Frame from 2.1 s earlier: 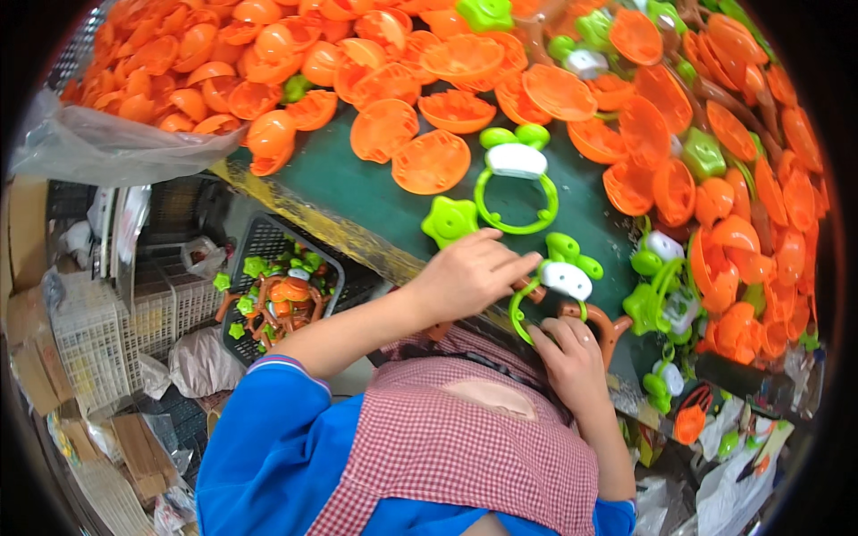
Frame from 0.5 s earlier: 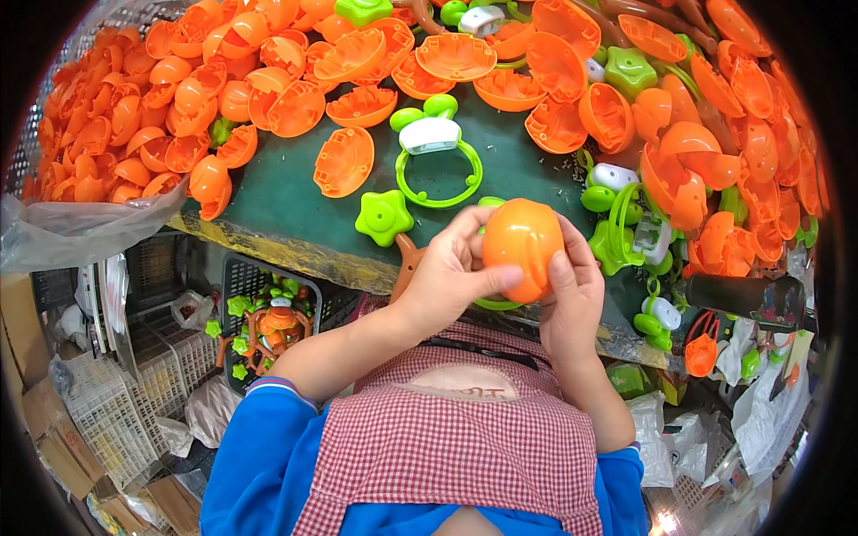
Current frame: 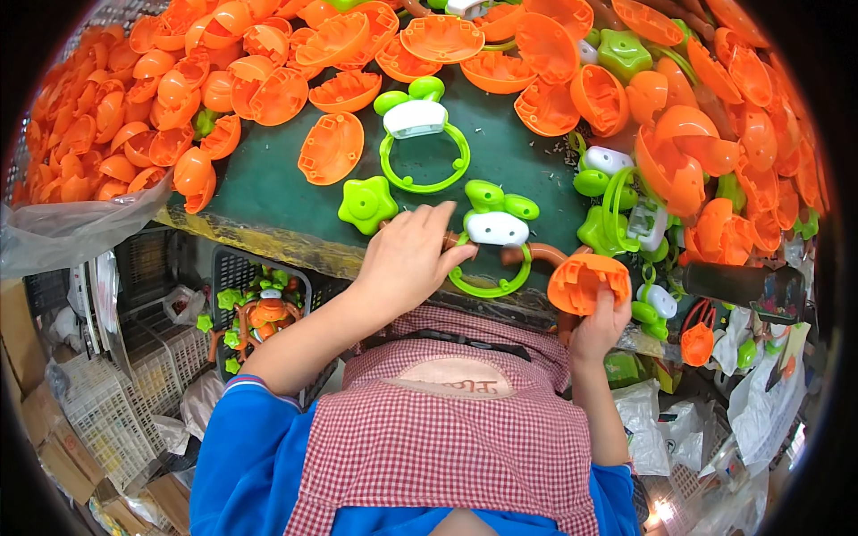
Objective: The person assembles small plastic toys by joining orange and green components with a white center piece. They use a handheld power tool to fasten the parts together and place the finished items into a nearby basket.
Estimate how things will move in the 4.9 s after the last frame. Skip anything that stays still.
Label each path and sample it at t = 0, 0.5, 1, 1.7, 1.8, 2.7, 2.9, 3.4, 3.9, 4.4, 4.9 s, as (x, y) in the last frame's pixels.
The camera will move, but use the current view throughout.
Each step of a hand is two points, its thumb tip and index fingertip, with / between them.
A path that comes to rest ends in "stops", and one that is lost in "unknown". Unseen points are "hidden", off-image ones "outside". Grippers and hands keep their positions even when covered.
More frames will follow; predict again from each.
green ring with white cap and leaves: (492, 251) (490, 237) (483, 255) (492, 253) (490, 253) (486, 267) (486, 268) (488, 250) (492, 245) (493, 244) (500, 240)
brown branch with green star: (389, 230) (400, 252) (393, 268) (399, 271) (397, 271) (400, 277) (397, 277) (398, 278) (399, 281) (399, 288) (398, 275)
brown branch with green star: (552, 257) (568, 257) (563, 275) (558, 270) (557, 270) (555, 326) (553, 325) (568, 304) (572, 287) (575, 269) (566, 283)
orange half shell: (589, 284) (493, 338) (480, 275) (488, 271) (486, 272) (485, 274) (484, 273) (472, 277) (460, 273) hidden hidden
orange half shell with screw holes: (331, 147) (331, 147) (331, 147) (331, 147) (331, 147) (321, 150) (328, 139) (530, 259) (495, 277) stops
black electric screwdriver: (741, 288) (741, 288) (741, 288) (741, 288) (741, 288) (741, 288) (741, 288) (741, 288) (741, 288) (741, 288) (758, 296)
left hand: (468, 244)/(460, 211) (494, 192)/(483, 216) (492, 220)/(493, 227) (502, 232)/(500, 218) (502, 231)/(499, 217) (500, 225)/(492, 227) (501, 227)/(498, 220) (503, 227)/(494, 226) (504, 228)/(491, 226) (497, 288)/(488, 224) (495, 282)/(495, 228)
right hand: (602, 278)/(599, 260) (518, 331)/(493, 299) (494, 316)/(489, 258) (550, 271)/(556, 245) (550, 272)/(555, 246) (338, 168)/(314, 160) (346, 164)/(324, 118) (529, 294)/(559, 227) (518, 311)/(516, 253) (507, 311)/(513, 258) (760, 320)/(776, 277)

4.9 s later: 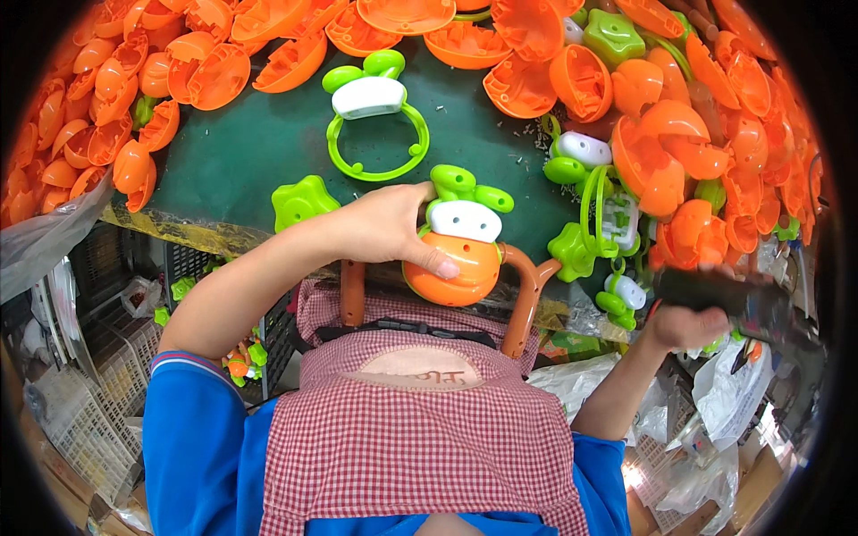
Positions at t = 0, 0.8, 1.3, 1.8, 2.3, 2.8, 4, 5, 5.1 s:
green ring with white cap and leaves: (463, 233) (465, 225) (474, 209) (474, 209) (462, 224) (471, 221) (493, 229) (484, 225) (484, 225)
brown branch with green star: (351, 268) (344, 230) (352, 239) (352, 239) (343, 229) (354, 228) (354, 229) (359, 236) (359, 236)
orange half shell with screw holes: (452, 268) (463, 264) (470, 270) (470, 270) (462, 259) (469, 260) (465, 267) (480, 259) (480, 261)
black electric screwdriver: (731, 301) (640, 233) (683, 310) (683, 315) (685, 295) (648, 231) (704, 263) (687, 357) (680, 348)
left hand: (457, 279)/(457, 215) (452, 266)/(462, 254) (494, 245)/(494, 225) (483, 239)/(491, 225) (471, 267)/(431, 167) (479, 275)/(433, 182) (515, 214)/(514, 198) (479, 288)/(496, 239) (478, 288)/(498, 238)
right hand: (732, 328)/(751, 286) (605, 255)/(597, 142) (720, 413)/(741, 205) (705, 425)/(730, 189) (703, 414)/(701, 157) (594, 291)/(548, 123) (742, 362)/(736, 149) (672, 449)/(698, 228) (655, 436)/(672, 222)

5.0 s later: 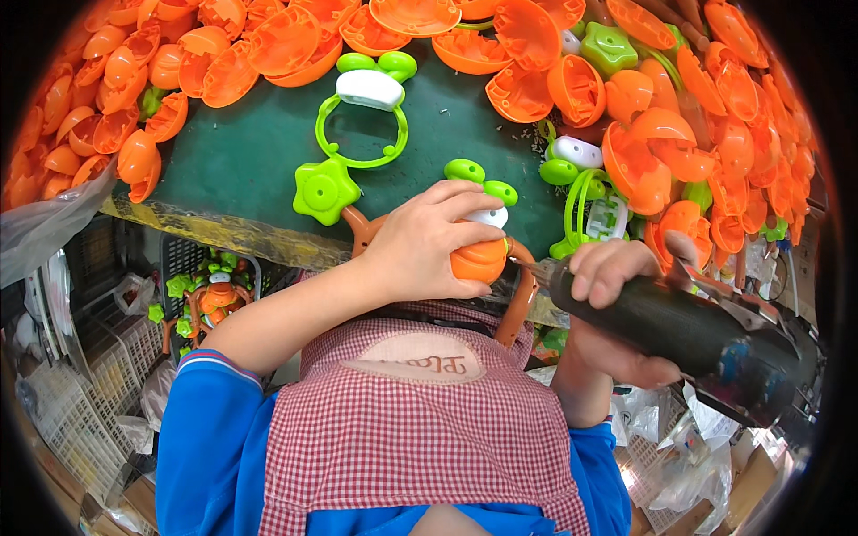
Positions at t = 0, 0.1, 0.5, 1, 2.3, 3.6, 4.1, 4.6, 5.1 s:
brown branch with green star: (363, 232) (363, 231) (367, 235) (350, 221) (359, 221) (354, 223) (350, 224) (350, 224) (365, 230)
orange half shell with screw holes: (479, 255) (479, 256) (482, 259) (459, 253) (467, 257) (475, 250) (479, 259) (479, 259) (483, 253)
black electric screwdriver: (677, 335) (669, 326) (636, 308) (637, 143) (676, 275) (637, 130) (670, 226) (662, 333) (646, 385)
left hand: (478, 283)/(494, 235) (476, 283)/(496, 235) (483, 286)/(496, 237) (480, 176)/(489, 206) (488, 214)/(491, 200) (463, 261)/(445, 202) (467, 202)/(465, 184) (476, 253)/(466, 242) (472, 282)/(493, 236)
right hand: (669, 420)/(681, 219) (652, 407)/(658, 214) (610, 324)/(578, 237) (611, 139)/(614, 77) (704, 378)/(708, 157) (650, 196)/(564, 31) (726, 327)/(683, 92) (679, 438)/(713, 211) (642, 476)/(680, 263)

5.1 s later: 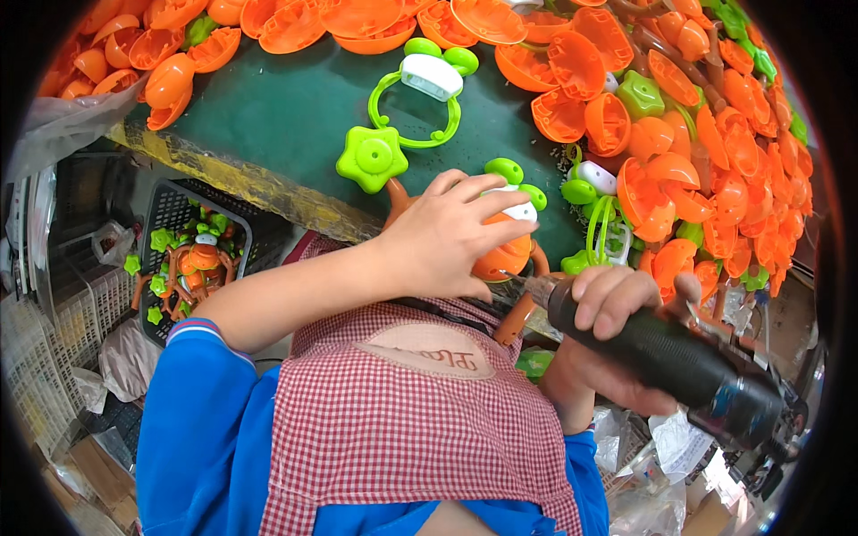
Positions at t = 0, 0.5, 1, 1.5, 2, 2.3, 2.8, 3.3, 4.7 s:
green ring with white cap and leaves: (509, 214) (515, 214) (521, 205) (134, 263) hidden hidden hidden hidden hidden
brown branch with green star: (399, 204) (406, 201) (413, 200) (155, 349) hidden hidden hidden hidden hidden
brown branch with green star: (536, 284) (516, 319) (540, 293) (182, 186) hidden hidden hidden hidden hidden
orange half shell with screw holes: (503, 249) (505, 248) (518, 239) (170, 269) hidden hidden hidden hidden hidden
black electric screwdriver: (666, 359) (625, 313) (629, 287) (650, 310) (694, 308) (685, 310) (707, 288) stops
left hand: (489, 274)/(519, 233) (487, 278)/(522, 237) (500, 275)/(526, 235) (197, 293)/(145, 274) (220, 162)/(221, 146) outside outside (432, 272)/(443, 263) (421, 247)/(423, 229)
right hand: (660, 446)/(694, 262) (593, 378)/(568, 236) (630, 338)/(578, 225) (743, 353)/(743, 289) (695, 308)/(672, 278) (668, 291)/(668, 286) (686, 349)/(713, 379) (630, 328)/(639, 321) (715, 325)/(718, 331)

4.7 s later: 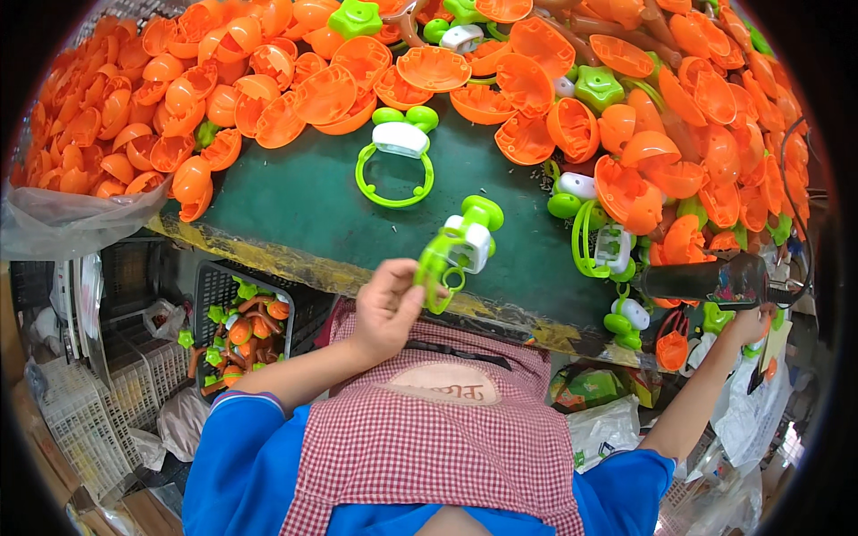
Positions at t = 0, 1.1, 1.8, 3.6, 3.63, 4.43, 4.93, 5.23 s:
green ring with white cap and leaves: (453, 257) (459, 263) (476, 247) (471, 229) (472, 229) (480, 278) (482, 278) (475, 281)
brown branch with green star: hidden (532, 312) (538, 290) (533, 276) (537, 275) (545, 295) stops
brown branch with green star: hidden hidden hidden (348, 281) (352, 288) (367, 283) (369, 273) (379, 273)
left hand: (425, 294)/(424, 277) (431, 308)/(438, 301) (451, 187)/(460, 172) (388, 268)/(406, 259) (408, 279)/(424, 265) (413, 276)/(433, 254) (423, 273)/(452, 259) (428, 276)/(476, 264)
right hand: (757, 296)/(761, 301) (510, 292)/(508, 262) (478, 303)/(467, 287) (473, 284)/(464, 271) (473, 283)/(465, 270) (488, 327)/(478, 317) (486, 334)/(474, 324) (482, 339)/(469, 327)

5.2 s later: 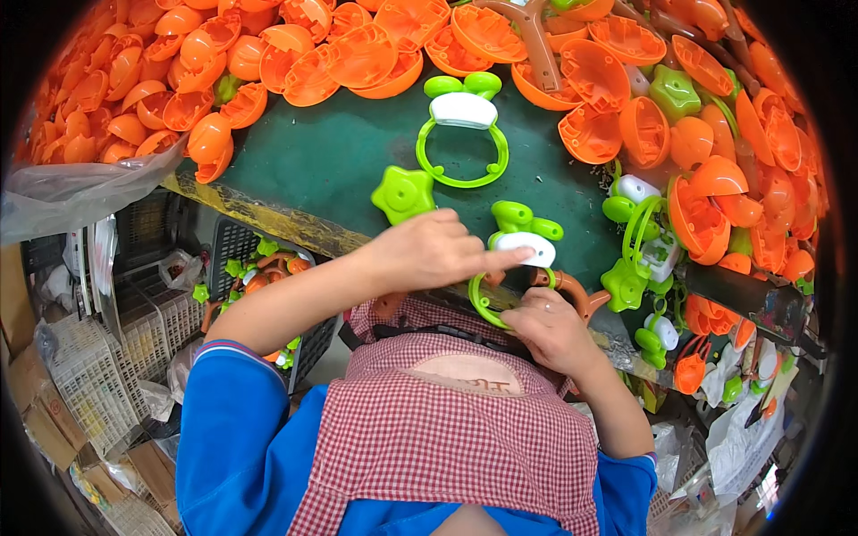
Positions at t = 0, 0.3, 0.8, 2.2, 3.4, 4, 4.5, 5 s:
green ring with white cap and leaves: (515, 272) (517, 261) (520, 254) (510, 241) (511, 268) (501, 260) (514, 258) (520, 255)
brown branch with green star: (583, 301) (585, 305) (585, 301) (576, 286) (573, 315) (563, 325) (606, 287) (596, 292)
brown branch with green star: (413, 252) (415, 253) (435, 247) (416, 248) (420, 259) (416, 265) (415, 270) (414, 281)
orange half shell: (362, 56) (362, 56) (372, 49) (488, 334) (507, 286) (498, 279) (483, 275) hidden
orange half shell with screw holes: (591, 134) (591, 134) (591, 134) (591, 134) (591, 134) (556, 252) (523, 290) (505, 286)
left hand: (467, 262)/(520, 257) (457, 262)/(488, 228) (345, 43)/(350, 24) (537, 204)/(525, 226) (530, 258)/(522, 244) (530, 231)/(515, 237) (534, 228)/(514, 239) (506, 303)/(512, 225)
right hand: (513, 334)/(502, 321) (512, 318)/(500, 299) (515, 314)/(512, 295) (512, 334)/(495, 301) (567, 275)/(565, 259) (588, 274)/(605, 219) (522, 322)/(540, 272) (511, 326)/(529, 271)

